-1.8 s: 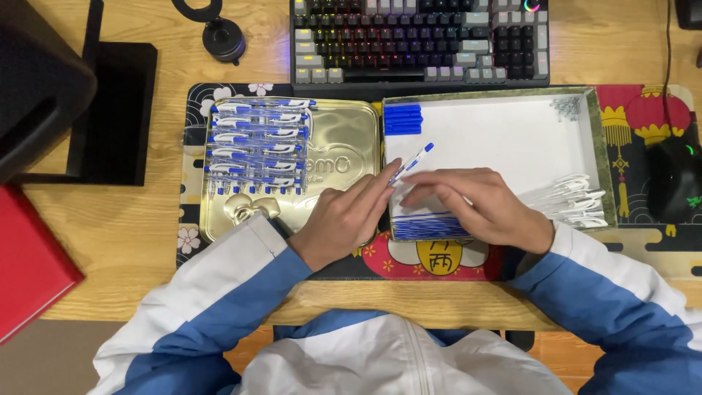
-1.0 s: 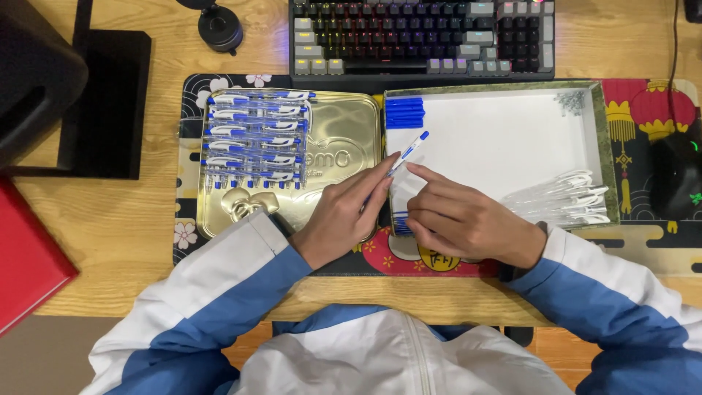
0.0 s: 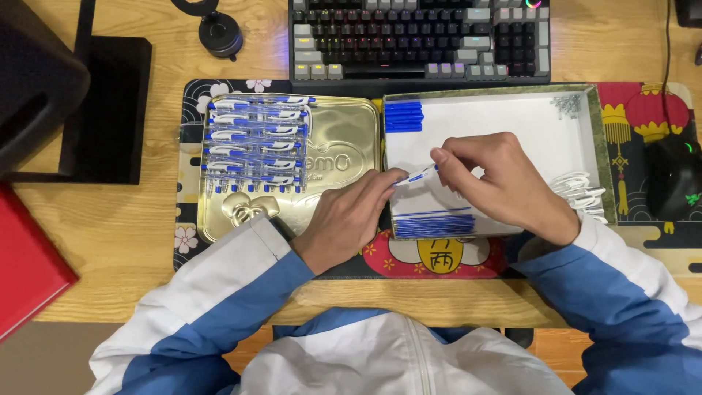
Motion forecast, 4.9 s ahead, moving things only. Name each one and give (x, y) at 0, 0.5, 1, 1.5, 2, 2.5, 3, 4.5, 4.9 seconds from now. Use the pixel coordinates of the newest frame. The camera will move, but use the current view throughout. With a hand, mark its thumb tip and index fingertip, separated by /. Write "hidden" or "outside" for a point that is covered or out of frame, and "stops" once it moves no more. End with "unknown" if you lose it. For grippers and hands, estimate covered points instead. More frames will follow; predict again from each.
clear pen barrel with white clip: (408, 180) (388, 166) (394, 168) (395, 170) (397, 172) (408, 194) stops
blue pen plunger: (434, 168) (459, 111) (407, 158) (402, 160) (399, 159) (394, 149) (396, 150) (403, 135) (403, 135)
left hand: (389, 187)/(407, 172) (368, 183)/(381, 174) (367, 181)/(389, 172) (372, 183)/(392, 171) (374, 186)/(392, 174) (384, 198)/(406, 190) stops
right hand: (436, 149)/(444, 186) (483, 103)/(475, 119) (423, 166)/(421, 156) (419, 160)/(419, 153) (414, 170)/(413, 167) (411, 177)/(402, 168) (415, 182)/(400, 171) (413, 179)/(396, 161) (420, 183)/(393, 159)

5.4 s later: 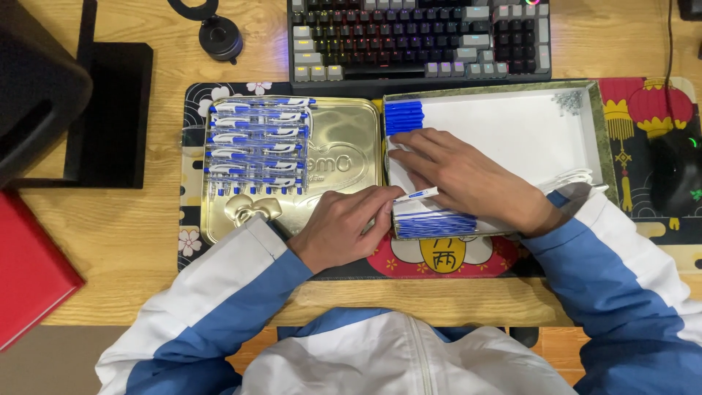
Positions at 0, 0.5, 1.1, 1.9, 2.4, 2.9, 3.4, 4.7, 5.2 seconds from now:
clear pen barrel with white clip: (411, 195) (411, 196) (411, 194) (412, 194) (409, 180) (403, 171) (396, 160) stops
thin blue ink refill: hidden hidden hidden hidden hidden (421, 169) (441, 165) (424, 213) (418, 220)
left hand: (387, 201)/(408, 192) (387, 202)/(408, 193) (389, 199)/(408, 190) (389, 200)/(407, 191) (378, 186)/(401, 177) (375, 179)/(393, 171) (354, 162)/(379, 152) (371, 165)/(379, 152) (372, 167)/(380, 154)
right hand: (416, 178)/(392, 155) (419, 178)/(396, 160) (420, 177)/(399, 161) (428, 173)/(400, 158) (437, 158)/(422, 157) (424, 177)/(419, 170) (467, 169)/(465, 167) (437, 213)/(438, 208) (432, 219)/(436, 217)

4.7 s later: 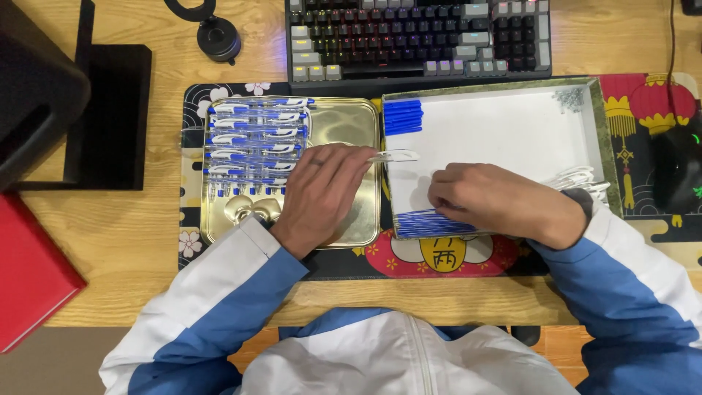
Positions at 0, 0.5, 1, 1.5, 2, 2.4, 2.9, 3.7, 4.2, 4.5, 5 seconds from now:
clear pen barrel with white clip: (393, 157) (394, 158) (404, 177) (404, 188) (405, 182) (406, 175) (406, 176) (420, 199) (523, 196) (562, 209) hidden
left hand: (368, 165)/(376, 152) (369, 167)/(377, 154) (372, 179)/(388, 171) (381, 187)/(394, 184) (377, 184)/(392, 180) (375, 179)/(393, 172) (373, 179)/(391, 172) (394, 200)/(406, 186) (401, 208)/(410, 189) (398, 205)/(413, 189) (395, 206)/(412, 192)
right hand: (436, 212)/(437, 207) (431, 219)/(435, 216) (431, 187)/(434, 176) (416, 192)/(422, 188) (438, 181)/(446, 183) (597, 88)/(602, 89) (592, 91)/(595, 90) (433, 215)/(422, 190) (553, 209)/(538, 186) (584, 222)/(575, 209) unknown

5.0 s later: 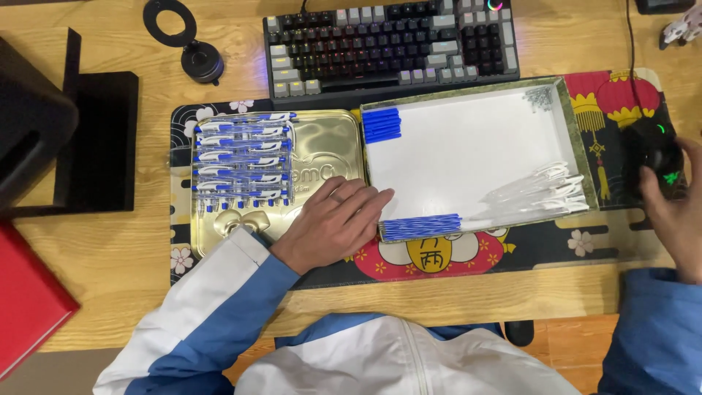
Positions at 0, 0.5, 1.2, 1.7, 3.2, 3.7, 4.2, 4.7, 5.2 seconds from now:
clear pen barrel with white clip: hidden hidden hidden hidden (347, 173) (373, 168) stops
blue pen plunger: hidden hidden hidden hidden (360, 154) (392, 149) (388, 154) stops
left hand: (376, 209)/(390, 195) (375, 207)/(390, 194) (376, 209)/(390, 194) (348, 184)/(352, 161) (336, 197)/(339, 169) (360, 191)/(370, 155) (360, 201)/(373, 160) stops

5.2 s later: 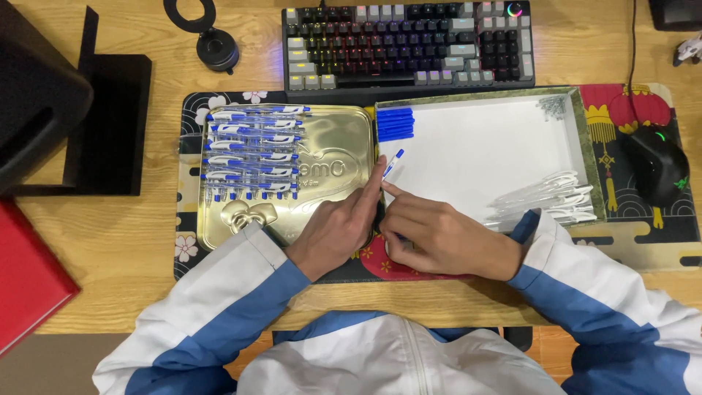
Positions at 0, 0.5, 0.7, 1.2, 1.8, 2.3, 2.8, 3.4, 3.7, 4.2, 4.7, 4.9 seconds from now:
clear pen barrel with white clip: (388, 169) (396, 185) (403, 190) (401, 195) (387, 184) (391, 191) (391, 191) (393, 192) (391, 175) (390, 182) (389, 172) (389, 165)
blue pen plunger: (400, 154) (418, 173) (424, 182) (418, 191) (403, 170) (394, 167) (392, 153) (395, 139) stops
thin blue ink refill: hidden hidden hidden hidden hidden hidden hidden hidden hidden (407, 183) (420, 174) (433, 164)
left hand: (373, 199)/(386, 160) (376, 198)/(396, 174) (379, 201)/(402, 180) (381, 204)/(399, 185) (361, 191)/(381, 183) (363, 196)/(387, 184) (362, 195)/(386, 184) (364, 196)/(390, 182) (368, 187)/(385, 167) (359, 177)/(374, 174) (342, 178)/(368, 164) (343, 173)/(366, 158)
right hand: (382, 235)/(388, 237) (419, 156)/(433, 197) (421, 160)/(440, 193) (423, 187)/(449, 215) (411, 173)/(420, 176) (406, 191)/(405, 181) (405, 188)/(393, 169) (410, 192)/(387, 166) (401, 184)/(391, 164) (414, 182)/(410, 171) (435, 181)/(429, 174) (460, 173)/(452, 169)

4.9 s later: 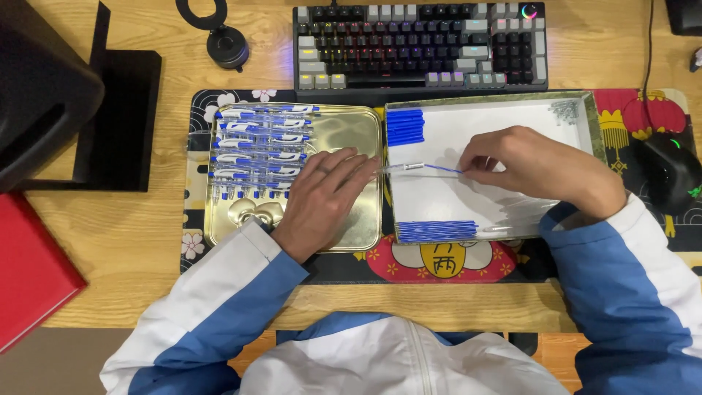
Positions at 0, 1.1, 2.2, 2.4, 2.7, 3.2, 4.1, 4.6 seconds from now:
clear pen barrel with white clip: (398, 168) (403, 178) (400, 188) (401, 187) (402, 187) (401, 184) stops
thin blue ink refill: (442, 168) (422, 219) (431, 219) stops
left hand: (352, 175)/(375, 160) (373, 184)/(388, 169) (370, 181)/(385, 182) (367, 179)/(387, 178) (364, 179)/(386, 176) (360, 178)/(386, 174) stops
right hand: (469, 177)/(462, 174) (428, 227)/(421, 214) (439, 185)/(448, 185) (472, 167)/(481, 163) (529, 141)/(534, 146) (548, 128)/(546, 134) (564, 114)/(563, 116) (567, 122)/(568, 122)

